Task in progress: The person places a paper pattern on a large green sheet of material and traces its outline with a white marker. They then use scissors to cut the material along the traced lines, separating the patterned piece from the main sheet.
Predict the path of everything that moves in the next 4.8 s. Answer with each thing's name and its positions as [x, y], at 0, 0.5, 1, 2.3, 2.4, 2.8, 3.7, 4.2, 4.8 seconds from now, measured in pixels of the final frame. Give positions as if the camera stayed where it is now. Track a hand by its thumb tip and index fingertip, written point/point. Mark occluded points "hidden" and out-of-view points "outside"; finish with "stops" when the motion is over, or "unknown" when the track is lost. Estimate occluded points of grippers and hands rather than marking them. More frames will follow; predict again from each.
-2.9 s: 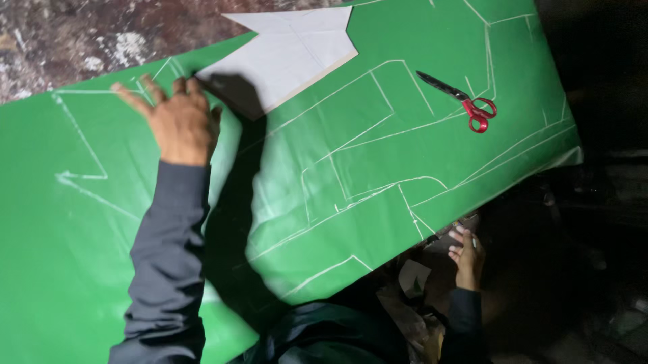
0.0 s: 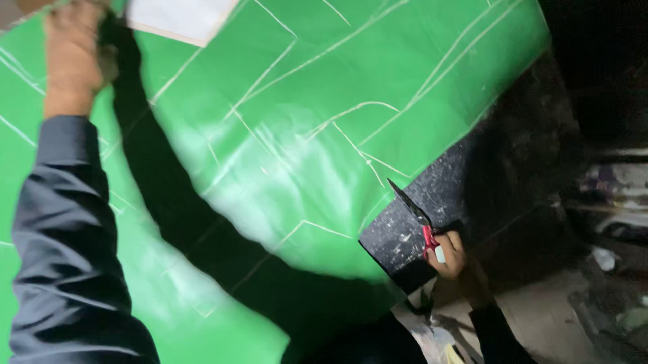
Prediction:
white paper pattern: [177, 16] [177, 7] hidden [267, 301] [271, 296] [297, 288] [280, 301] [271, 289] [272, 282]
red-handled scissors: [424, 224] [433, 218] [432, 207] [438, 197] stops
white tailor's chalk: [440, 254] [451, 240] [456, 230] [354, 252] [353, 248] [385, 259] [379, 258] [365, 247] [371, 242]
large green sheet: [253, 152] [180, 243] stops
left hand: [113, 50]/[125, 1] [218, 31]/outside unknown
right hand: [431, 250]/[434, 243] [442, 240]/[448, 228] [443, 232]/[455, 218] [335, 253]/[334, 250] [334, 248]/[335, 245] [369, 258]/[373, 256] [363, 258]/[353, 253] [346, 245]/[355, 236] [355, 241]/[362, 233]

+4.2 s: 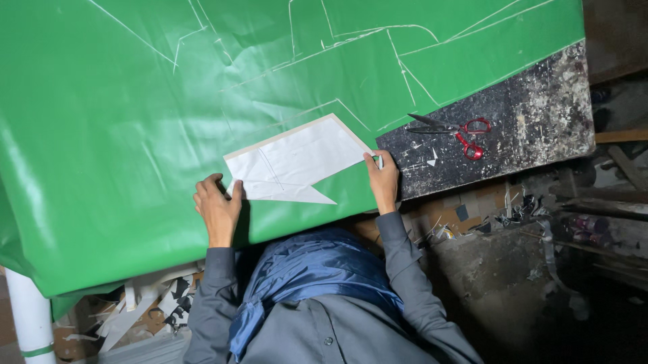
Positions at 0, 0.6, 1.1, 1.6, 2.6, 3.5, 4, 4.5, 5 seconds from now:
white tailor's chalk: [380, 162] [386, 157] [385, 165] [381, 160] [386, 158] [388, 167] [391, 176] [387, 167] [383, 163]
left hand: [239, 182]/[218, 172] [255, 188]/[234, 165] [245, 194]/[238, 171] [242, 193]/[236, 174] [244, 193]/[241, 172] [245, 199]/[244, 178] [245, 209]/[245, 190] [241, 204]/[239, 187] [243, 200]/[245, 182]
right hand: [366, 154]/[374, 153] [374, 150]/[381, 148] [376, 157]/[384, 148] [373, 151]/[377, 144] [374, 149]/[378, 143] [375, 156]/[377, 155] [379, 163]/[382, 164] [372, 156]/[380, 155] [373, 152]/[378, 147]

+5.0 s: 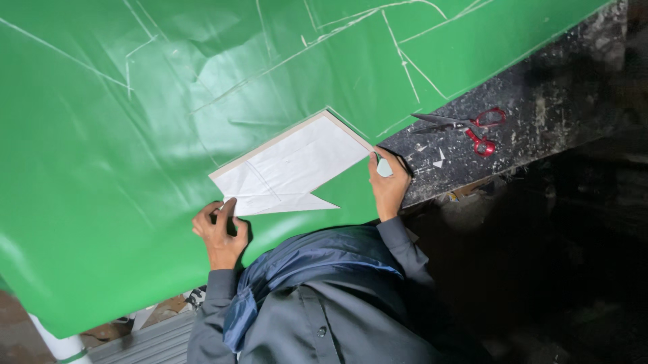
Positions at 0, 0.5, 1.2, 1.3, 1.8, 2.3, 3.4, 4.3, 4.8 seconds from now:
white paper pattern: [289, 167] [289, 169] [294, 168] [294, 167] [288, 166] [284, 163] [304, 154] [288, 143] [292, 148]
white tailor's chalk: [384, 168] [384, 163] [410, 131] [388, 132] [260, 138] [238, 152] hidden [203, 215] [209, 189]
left hand: [236, 220]/[234, 202] [240, 212]/[229, 197] [271, 187]/[281, 151] [274, 188]/[284, 151] [288, 180]/[287, 150] [290, 175]/[286, 150] [293, 167]/[290, 148] [285, 156]/[266, 134] [289, 166]/[277, 143]
right hand: [373, 156]/[378, 149] [371, 153]/[377, 147] [383, 131]/[396, 122] [374, 114]/[381, 106] [265, 142]/[256, 135] [244, 155]/[236, 149] [218, 182]/[210, 184] [212, 209]/[200, 209] [220, 182]/[205, 179]

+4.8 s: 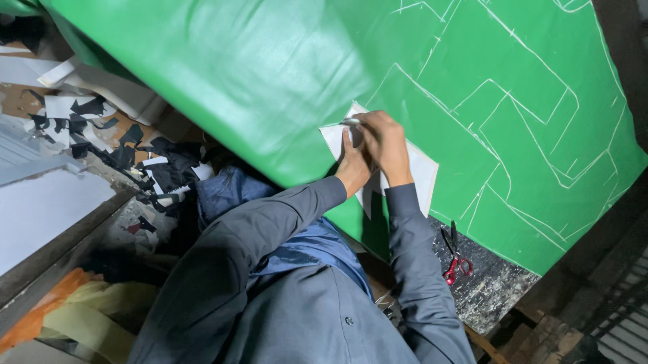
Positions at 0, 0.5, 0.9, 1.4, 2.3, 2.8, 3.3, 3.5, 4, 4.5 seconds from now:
white tailor's chalk: [350, 121] [342, 117] [346, 125] [327, 128] [325, 140] [356, 192] [382, 237] [383, 215] [379, 201] [381, 241]
left hand: [366, 167]/[377, 147] [372, 172]/[381, 144] [388, 155]/[392, 125] [389, 165]/[395, 142] [340, 131]/[372, 151] [360, 148]/[372, 160] [343, 137]/[368, 154] [337, 172]/[364, 155] [351, 189]/[370, 155] [353, 191]/[370, 157]
right hand: [364, 129]/[360, 115] [353, 131]/[350, 113] [347, 134]/[355, 121] [327, 141]/[336, 125] [325, 147]/[330, 138] [324, 158]/[329, 151] [381, 235]/[386, 226] [380, 219]/[390, 211] [376, 207]/[382, 197] [376, 241]/[387, 234]

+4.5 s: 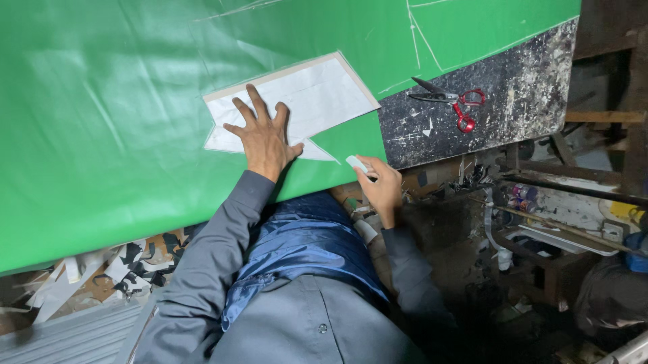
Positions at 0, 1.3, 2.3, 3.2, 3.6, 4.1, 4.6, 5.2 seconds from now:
white paper pattern: [294, 107] [278, 109] [281, 109] [280, 110] [279, 110] [277, 108] [293, 108] [280, 113]
white tailor's chalk: [356, 164] [403, 100] [374, 91] [367, 85] [343, 51] [310, 47] [392, 135] [360, 166]
left hand: [299, 147]/[278, 109] [304, 119]/[329, 99] [314, 111]/[354, 92] [312, 119]/[353, 93] [310, 116]/[354, 93] [299, 129]/[350, 90] [226, 111]/[185, 88] [211, 110]/[204, 95]
right hand: [353, 168]/[356, 153] [405, 105]/[402, 93] [374, 97]/[377, 80] [365, 89]/[368, 74] [342, 56]/[343, 41] [317, 51]/[313, 40] [393, 139]/[398, 129] [362, 173]/[369, 163]

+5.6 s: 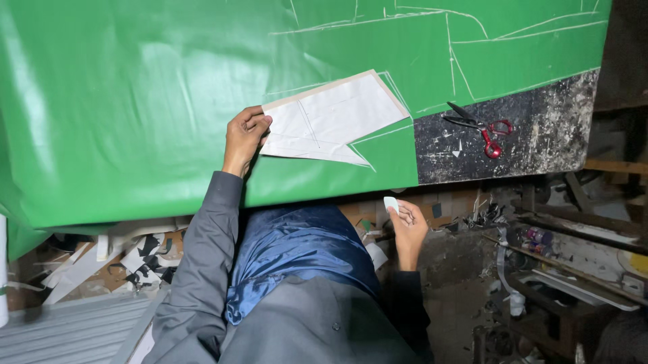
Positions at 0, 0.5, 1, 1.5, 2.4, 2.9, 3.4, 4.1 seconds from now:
white paper pattern: [329, 119] [326, 117] [309, 97] [254, 208] outside outside hidden hidden
white tailor's chalk: [391, 204] [393, 212] [427, 152] [363, 136] [289, 293] hidden hidden hidden
left hand: [270, 119]/[268, 110] [265, 120]/[262, 111] [252, 153]/[242, 143] [270, 283]/[261, 284] outside outside outside [345, 236]/[339, 232]
right hand: [390, 209]/[398, 201] [392, 216]/[399, 209] [428, 157]/[435, 146] [366, 134]/[356, 134] [291, 287]/[284, 295] outside outside [375, 215]/[364, 218]

